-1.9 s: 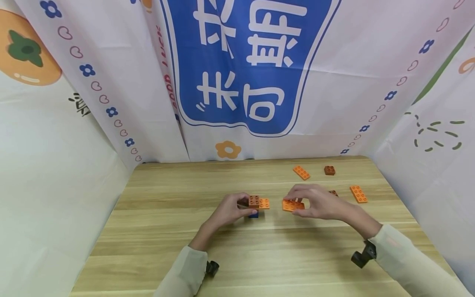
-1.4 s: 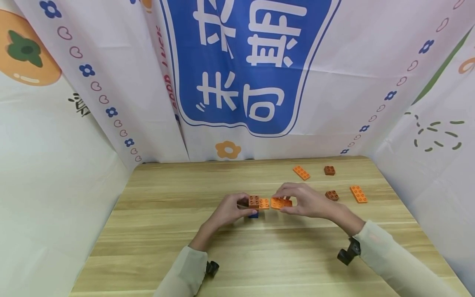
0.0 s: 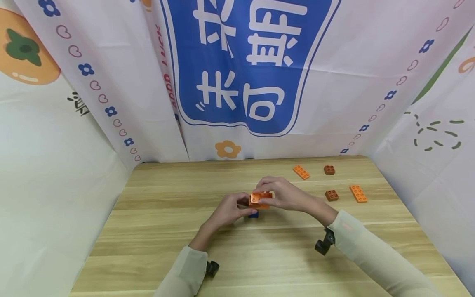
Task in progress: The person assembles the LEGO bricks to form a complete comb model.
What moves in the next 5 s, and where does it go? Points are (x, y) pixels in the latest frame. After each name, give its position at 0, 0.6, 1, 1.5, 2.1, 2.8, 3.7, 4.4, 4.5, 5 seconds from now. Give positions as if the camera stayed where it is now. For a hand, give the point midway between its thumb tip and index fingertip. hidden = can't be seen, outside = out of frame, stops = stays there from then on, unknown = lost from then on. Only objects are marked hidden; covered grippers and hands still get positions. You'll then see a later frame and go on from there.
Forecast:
right hand: (249, 200) (246, 199) (246, 198) (246, 198) (247, 198) (268, 196) (295, 196) (312, 196) (314, 196) (321, 195)

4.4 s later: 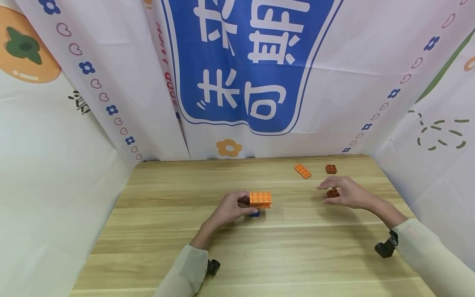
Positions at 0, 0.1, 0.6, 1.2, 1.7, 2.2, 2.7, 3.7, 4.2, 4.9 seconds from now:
brown 2x2 LEGO brick: (333, 194) (333, 194) (333, 194) (333, 194) (333, 195) (333, 195) (329, 195) (316, 193) (308, 195) (298, 196)
right hand: (313, 195) (315, 195) (322, 194) (325, 195) (325, 195) (325, 195) (321, 194) (308, 194) (299, 195) (289, 197)

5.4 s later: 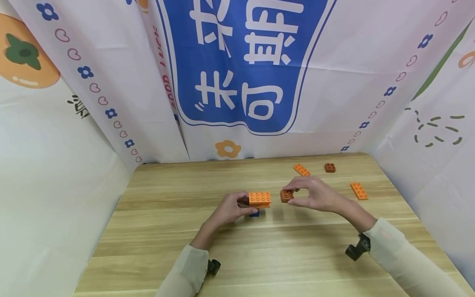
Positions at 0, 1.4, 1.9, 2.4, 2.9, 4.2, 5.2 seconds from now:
brown 2x2 LEGO brick: (286, 196) (259, 194) (255, 194) stops
right hand: (278, 197) (251, 196) (247, 195) (246, 195) (246, 195) (245, 195) (268, 184)

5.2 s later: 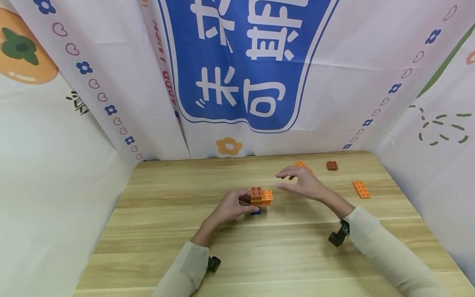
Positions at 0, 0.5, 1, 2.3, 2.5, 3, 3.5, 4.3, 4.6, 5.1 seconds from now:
orange 2x4 LEGO plate: (302, 166) (302, 166) (302, 166) (303, 168) (303, 168) (304, 168) (303, 169) (300, 174) (298, 175) (296, 176)
right hand: (269, 182) (280, 183) (289, 180) (297, 173) (297, 172) (296, 170) (296, 170) (294, 174) (292, 175) (290, 177)

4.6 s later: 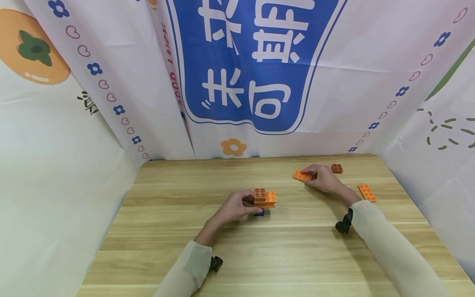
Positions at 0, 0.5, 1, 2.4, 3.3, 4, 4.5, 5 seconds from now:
orange 2x4 LEGO plate: (303, 177) (300, 178) (296, 178) (278, 182) (266, 190) stops
right hand: (297, 177) (294, 179) (291, 179) (272, 185) (262, 192) (258, 193) stops

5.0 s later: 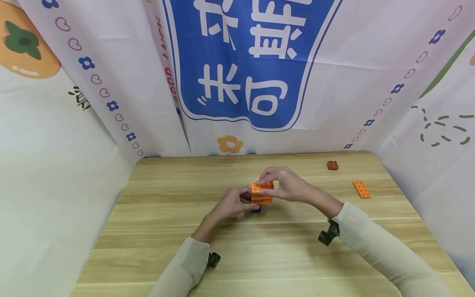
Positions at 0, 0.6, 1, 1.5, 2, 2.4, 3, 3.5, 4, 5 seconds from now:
right hand: (251, 190) (251, 190) (252, 189) (262, 180) (276, 178) (287, 175) (301, 173) (312, 173) (319, 170) (323, 167)

